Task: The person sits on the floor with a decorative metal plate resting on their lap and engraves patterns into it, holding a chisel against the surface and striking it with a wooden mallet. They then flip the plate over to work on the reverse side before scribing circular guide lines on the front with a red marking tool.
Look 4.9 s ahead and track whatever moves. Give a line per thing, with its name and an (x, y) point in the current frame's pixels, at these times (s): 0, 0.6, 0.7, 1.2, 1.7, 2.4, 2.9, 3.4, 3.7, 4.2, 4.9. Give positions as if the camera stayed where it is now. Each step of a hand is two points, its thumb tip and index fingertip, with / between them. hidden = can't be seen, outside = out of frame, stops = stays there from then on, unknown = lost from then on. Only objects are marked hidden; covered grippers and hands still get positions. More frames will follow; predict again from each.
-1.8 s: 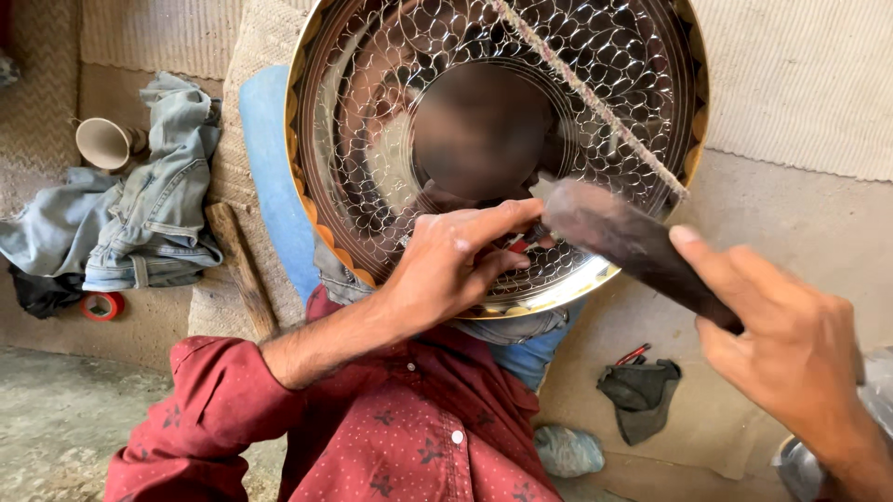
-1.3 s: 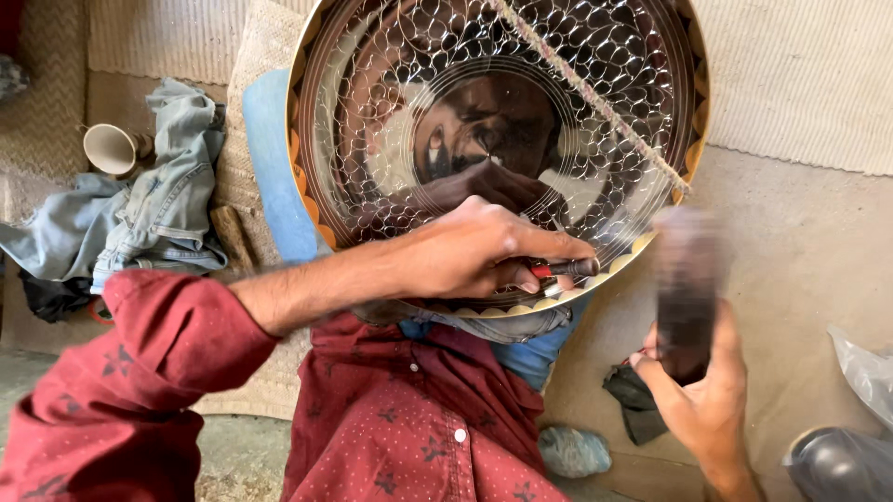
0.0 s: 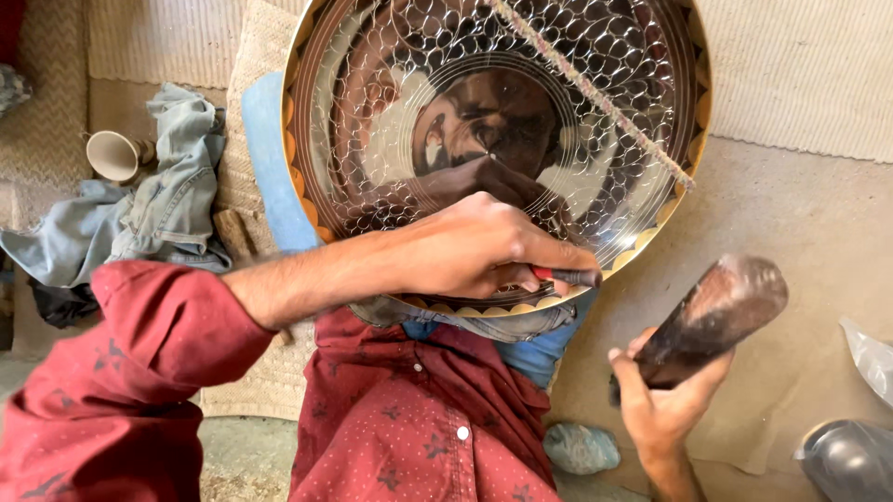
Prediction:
dark wooden mallet: (702, 326) (620, 205) (649, 161) (631, 192) (742, 255) (635, 332) (699, 234) (641, 145) (596, 155) (660, 222) (738, 378)
metal chisel with red tape: (565, 275) (487, 216) (477, 214) (517, 212) (559, 247) (565, 291) (544, 226) (474, 198) (477, 202) (548, 219) (570, 287)
left hand: (536, 282)/(606, 258) (498, 236)/(481, 193) (495, 231)/(471, 189) (510, 235)/(520, 188) (535, 262)/(582, 222) (540, 290)/(611, 297) (508, 243)/(559, 199) (491, 219)/(472, 182) (495, 221)/(472, 183) (521, 237)/(560, 193) (540, 293)/(618, 302)
right hand: (620, 347)/(713, 318) (690, 259)/(679, 201) (676, 241)/(720, 146) (723, 278)/(683, 175) (658, 326)/(723, 267) (626, 360)/(663, 350) (668, 302)/(721, 234) (701, 236)/(709, 139) (702, 238)/(675, 139) (694, 286)/(730, 196) (641, 357)/(750, 368)

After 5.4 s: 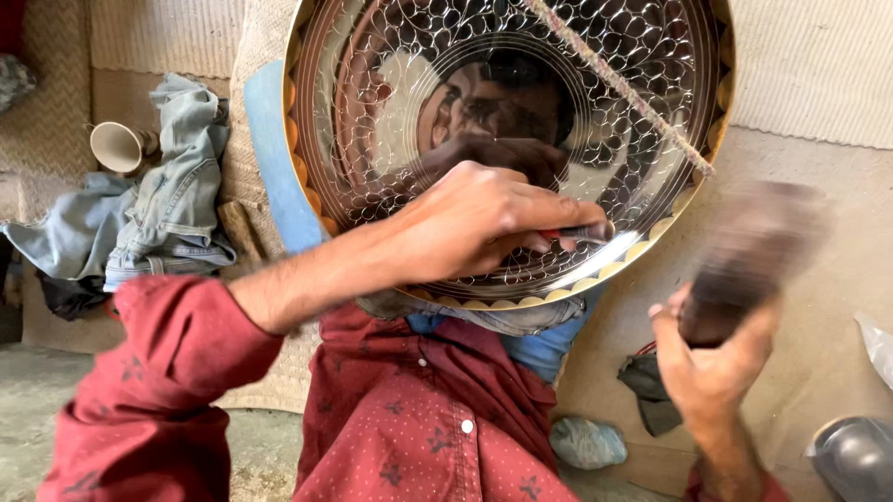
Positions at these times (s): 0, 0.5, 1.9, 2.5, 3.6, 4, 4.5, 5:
dark wooden mallet: (744, 268) (639, 200) (719, 109) (649, 209) (670, 287) (732, 328) (786, 296) (751, 217)
metal chisel with red tape: (573, 231) (527, 205) (491, 184) (533, 195) (577, 252) (597, 196) (595, 185) (601, 199)
left hand: (547, 241)/(607, 210) (504, 220)/(543, 171) (504, 205)/(485, 165) (515, 209)/(541, 160) (538, 257)/(616, 247) (576, 213)/(625, 173) (576, 212)/(617, 152) (584, 225)/(636, 173)
right hand: (661, 306)/(743, 268) (711, 263)/(729, 186) (757, 209)/(787, 111) (725, 283)/(709, 194) (642, 324)/(708, 313) (615, 301)/(730, 310) (685, 304)/(820, 301) (704, 287)/(779, 237)

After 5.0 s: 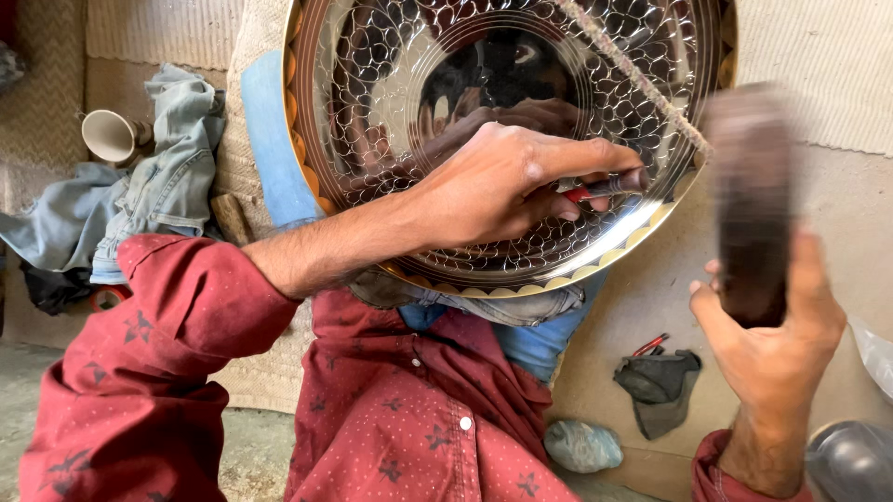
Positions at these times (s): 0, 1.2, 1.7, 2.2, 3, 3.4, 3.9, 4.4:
dark wooden mallet: (751, 209) (662, 282) (657, 297) (803, 298) (680, 267) (791, 258) (779, 150) (715, 167)
metal chisel with red tape: (603, 187) (595, 247) (594, 251) (608, 175) (613, 233) (601, 191) (575, 169) (578, 167)
left hand: (584, 215)/(638, 159) (552, 258)/(637, 245) (550, 249)/(617, 247) (588, 202)/(641, 147) (568, 242)/(654, 219) (576, 215)/(639, 155) (537, 192)/(593, 139) (568, 192)/(603, 132)
right hand: (703, 280)/(779, 228) (620, 321)/(718, 303) (608, 321)/(701, 310) (696, 297)/(856, 301) (640, 317)/(712, 292) (691, 288)/(826, 256) (710, 255)/(795, 142) (717, 254)/(781, 173)

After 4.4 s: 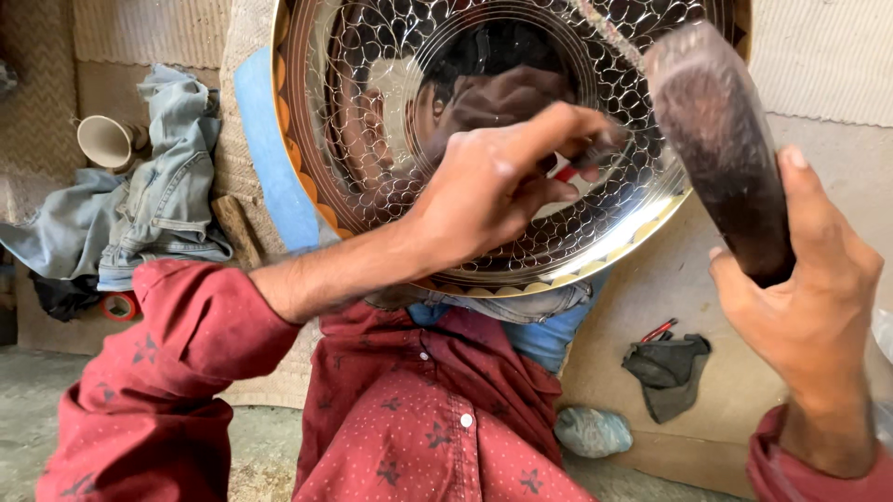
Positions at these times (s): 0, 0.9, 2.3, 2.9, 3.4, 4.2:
dark wooden mallet: (726, 153) (669, 288) (720, 245) (756, 107) (625, 153) (696, 132)
metal chisel with red tape: (583, 159) (610, 251) (604, 205) (547, 156) (494, 177) (541, 150)
left hand: (573, 185)/(608, 123) (571, 253)/(660, 253) (563, 216)/(642, 182) (530, 182)/(549, 130) (511, 181)/(479, 150) (534, 173)/(551, 119)
right hand: (728, 242)/(796, 160) (619, 310)/(699, 300) (653, 291)/(743, 253) (725, 205)/(793, 76) (763, 217)/(663, 108) (773, 223)/(781, 112)

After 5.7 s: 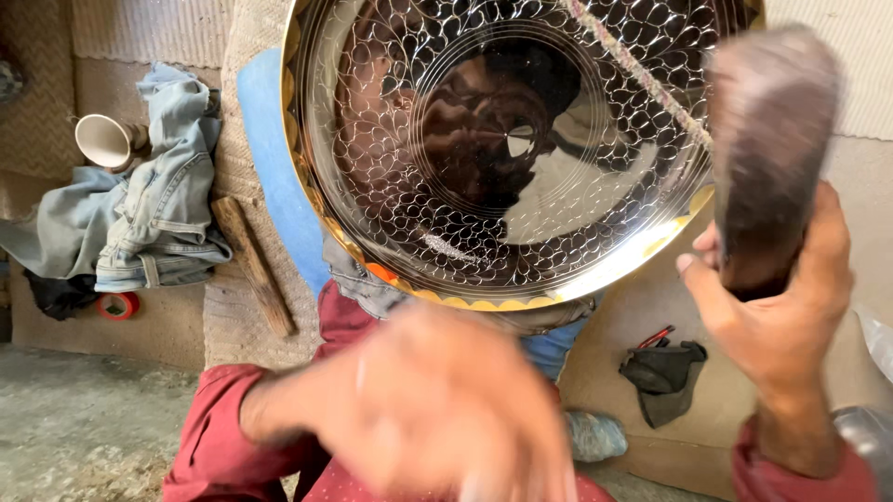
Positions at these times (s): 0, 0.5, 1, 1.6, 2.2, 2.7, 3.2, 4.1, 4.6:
dark wooden mallet: (767, 160) (744, 318) (741, 341) (738, 313) (802, 253) (847, 258) (676, 262) (679, 298) (775, 276)
metal chisel with red tape: hidden hidden hidden (549, 259) (567, 188) (573, 196) (594, 225) (605, 233) (602, 232)
left hand: (487, 404)/(505, 378) outside outside (542, 292)/(563, 262) (547, 214)/(584, 151) (557, 218)/(590, 162) (568, 248)/(638, 199) (567, 242)/(655, 213) (562, 246)/(641, 211)
right hand: (688, 257)/(779, 185) (615, 282)/(736, 287) (618, 289)/(739, 306) (610, 292)/(693, 275) (687, 294)/(789, 265) (747, 284)/(792, 258) (694, 323)/(731, 275) (629, 325)/(709, 325) (669, 308)/(715, 290)

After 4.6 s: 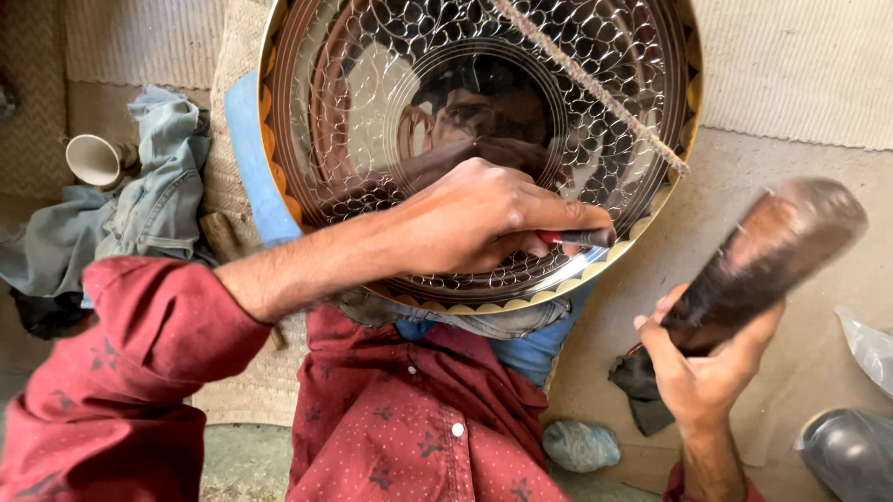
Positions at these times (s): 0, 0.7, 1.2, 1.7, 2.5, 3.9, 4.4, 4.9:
dark wooden mallet: (746, 276) (618, 190) (788, 301) (700, 262) (709, 254) (606, 190) (605, 197) (646, 217)
metal chisel with red tape: (575, 236) (505, 199) (565, 228) (563, 231) (556, 234) (499, 209) (490, 216) (546, 221)
left hand: (539, 250)/(609, 213) (504, 215)/(512, 159) (535, 245)/(599, 202) (529, 244)/(598, 204) (529, 250)/(590, 215) (500, 224)/(501, 178) (500, 225)/(485, 195) (528, 241)/(563, 191)
right hand: (649, 310)/(691, 292) (700, 266)/(680, 160) (684, 327)/(832, 307) (652, 313)/(703, 265) (657, 314)/(719, 260) (709, 261)/(657, 163) (706, 255)/(681, 175) (690, 289)/(722, 190)

